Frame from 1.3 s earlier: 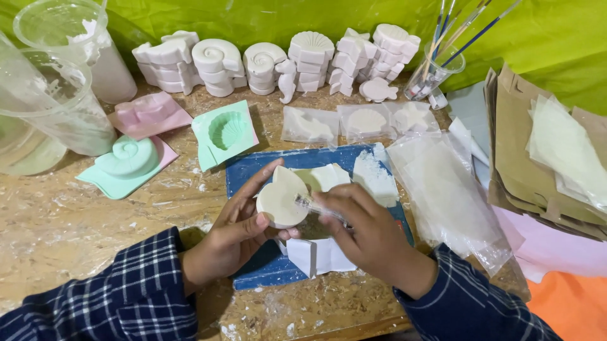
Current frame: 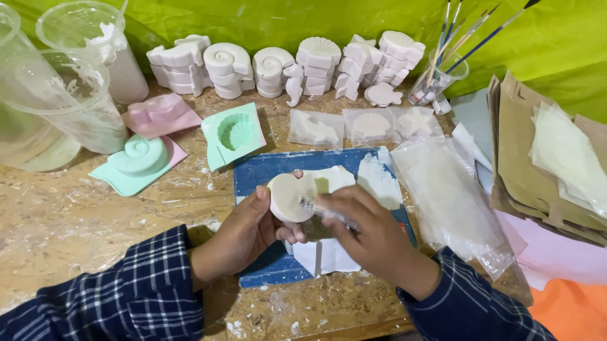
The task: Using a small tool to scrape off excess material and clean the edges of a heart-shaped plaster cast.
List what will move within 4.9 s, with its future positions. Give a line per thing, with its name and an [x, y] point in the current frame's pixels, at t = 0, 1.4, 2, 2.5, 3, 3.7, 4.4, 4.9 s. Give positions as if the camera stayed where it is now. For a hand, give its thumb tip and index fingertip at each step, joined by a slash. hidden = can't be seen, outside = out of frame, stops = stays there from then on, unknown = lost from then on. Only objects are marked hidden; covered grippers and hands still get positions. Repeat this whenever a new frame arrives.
white spiral-shell plaster cast: [291, 198] [294, 203] [297, 208] [301, 209] [309, 219] [291, 195] [289, 195] [285, 197]
small patterned scraping blade: [319, 208] [318, 210] [312, 220] [321, 210] [328, 197] [321, 210] [317, 210] [310, 221]
left hand: [260, 189]/[304, 187] [264, 197]/[301, 182] [271, 208]/[304, 188] [284, 220]/[294, 192] [293, 234]/[292, 209] [276, 215]/[275, 188] [283, 220]/[267, 173] [290, 228]/[277, 167]
right hand: [330, 217]/[317, 198] [329, 223]/[320, 199] [326, 231]/[315, 208] [327, 224]/[324, 198] [336, 210]/[330, 185] [327, 224]/[320, 194] [328, 223]/[316, 197] [324, 234]/[314, 208]

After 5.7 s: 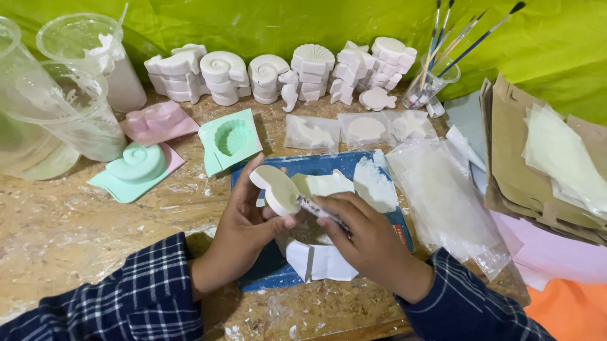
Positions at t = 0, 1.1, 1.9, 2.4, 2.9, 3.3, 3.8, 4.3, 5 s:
white spiral-shell plaster cast: [278, 190] [284, 195] [290, 198] [288, 202] [289, 208] [287, 201] [298, 211] stops
small patterned scraping blade: [318, 211] [321, 204] [316, 213] [316, 220] [324, 196] [316, 215] [326, 198] [309, 226] [307, 224]
left hand: [290, 221]/[264, 157] [289, 223]/[270, 167] [271, 214]/[274, 161] [274, 217]/[285, 166] [288, 240]/[292, 181] [284, 227]/[292, 170] [292, 244]/[304, 184] [294, 248]/[306, 183] [283, 231]/[303, 183]
right hand: [322, 223]/[315, 197] [328, 217]/[320, 193] [327, 223]/[318, 203] [325, 230]/[318, 204] [334, 209]/[328, 186] [327, 228]/[320, 203] [337, 211]/[332, 189] [322, 238]/[314, 210] [322, 231]/[315, 208]

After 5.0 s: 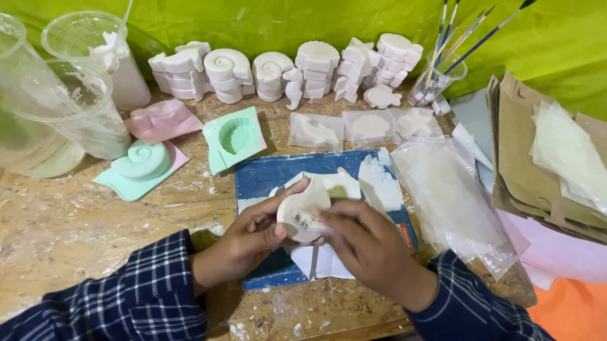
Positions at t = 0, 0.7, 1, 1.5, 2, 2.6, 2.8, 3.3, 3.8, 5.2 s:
white spiral-shell plaster cast: [303, 211] [308, 219] [308, 217] [310, 207] [310, 216] [306, 208] [300, 198] [296, 193] stops
small patterned scraping blade: [311, 224] [324, 204] [325, 205] [307, 234] [326, 210] [331, 198] [324, 210] [313, 229] [334, 195] [317, 217]
left hand: [287, 231]/[308, 183] [293, 241]/[310, 188] [298, 239]/[308, 185] [301, 241]/[308, 184] [301, 244]/[308, 187] [293, 231]/[304, 180] [286, 220]/[298, 174] [279, 212]/[295, 176] [276, 203]/[296, 171] [274, 201]/[294, 172]
right hand: [327, 231]/[319, 208] [342, 213]/[332, 191] [339, 213]/[331, 192] [323, 242]/[315, 219] [333, 221]/[328, 195] [337, 216]/[332, 193] [336, 221]/[327, 196] [330, 241]/[320, 213] [345, 207]/[337, 182] [331, 227]/[321, 202]

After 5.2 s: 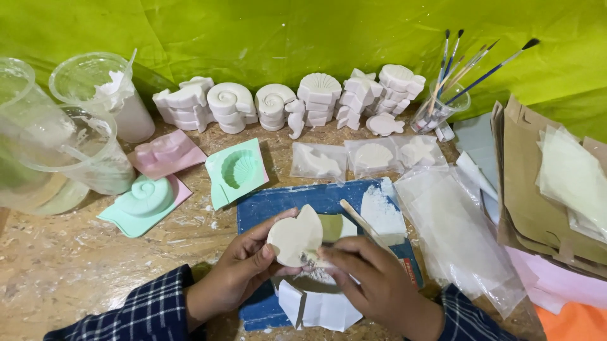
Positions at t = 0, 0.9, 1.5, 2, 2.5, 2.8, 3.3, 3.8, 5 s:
white spiral-shell plaster cast: [295, 238] [296, 243] [299, 247] [305, 253] stops
small patterned scraping blade: [318, 260] [316, 266] [317, 263] [332, 237] [338, 231] [338, 232] [317, 267] [319, 258] [318, 266]
left hand: [275, 249]/[295, 212] [271, 249]/[300, 216] [277, 255]/[303, 218] [283, 264]/[309, 226] [285, 265]/[311, 229] [286, 265]/[310, 229] [289, 268]/[310, 229] [292, 276]/[307, 234] [296, 286]/[302, 247]
right hand: [332, 269]/[322, 246] [336, 272]/[323, 251] [335, 272]/[324, 248] [343, 252]/[336, 228] [353, 243]/[345, 221] [351, 243]/[344, 221] [335, 271]/[323, 252] [335, 267]/[326, 243] [331, 277]/[323, 250]

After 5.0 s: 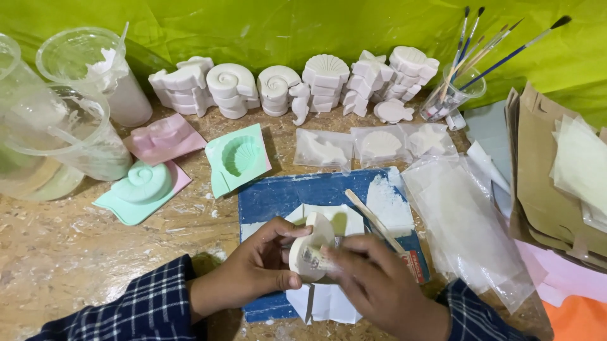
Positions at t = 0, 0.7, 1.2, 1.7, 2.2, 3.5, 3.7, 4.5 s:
white spiral-shell plaster cast: [311, 248] [313, 250] [310, 242] [306, 234] [303, 228] [300, 233] [304, 243] [298, 240]
small patterned scraping blade: [322, 260] [325, 251] [318, 264] [329, 238] [337, 227] [328, 249] [338, 231] [326, 259]
left hand: [301, 282]/[307, 240] [303, 282]/[311, 239] [296, 268]/[307, 227] [289, 253]/[301, 214] [282, 245]/[299, 208] [274, 231]/[305, 208] [275, 238]/[309, 218] [267, 230]/[307, 214]
right hand: [336, 272]/[329, 244] [341, 258]/[332, 235] [338, 268]/[326, 246] [339, 251]/[335, 225] [348, 238]/[343, 217] [344, 257]/[337, 232] [352, 240]/[346, 217] [351, 261]/[337, 240]

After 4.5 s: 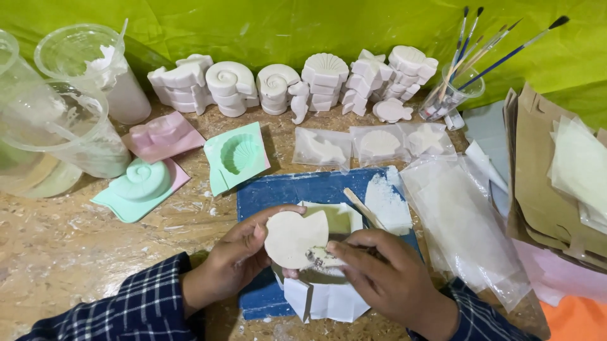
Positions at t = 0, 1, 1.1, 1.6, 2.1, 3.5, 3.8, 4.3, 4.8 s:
white spiral-shell plaster cast: [296, 239] [302, 243] [298, 236] [300, 230] [295, 226] [298, 246] [302, 263] [300, 260] [300, 254]
small patterned scraping blade: [324, 259] [336, 234] [331, 242] [336, 229] [320, 249] [346, 228] [330, 240] [329, 234] [327, 242]
left hand: [265, 228]/[305, 213] [273, 240]/[307, 218] [269, 233]/[301, 211] [281, 248]/[288, 216] [288, 257]/[271, 186] [306, 281]/[300, 200] [312, 298]/[313, 215] [310, 292]/[311, 213] [307, 279]/[311, 211]
right hand: [349, 260]/[335, 240] [350, 244]/[346, 220] [348, 251]/[341, 226] [348, 242]/[343, 219] [336, 265]/[329, 235] [360, 242]/[354, 216] [349, 249]/[338, 230] [352, 243]/[337, 226] [346, 257]/[332, 232]

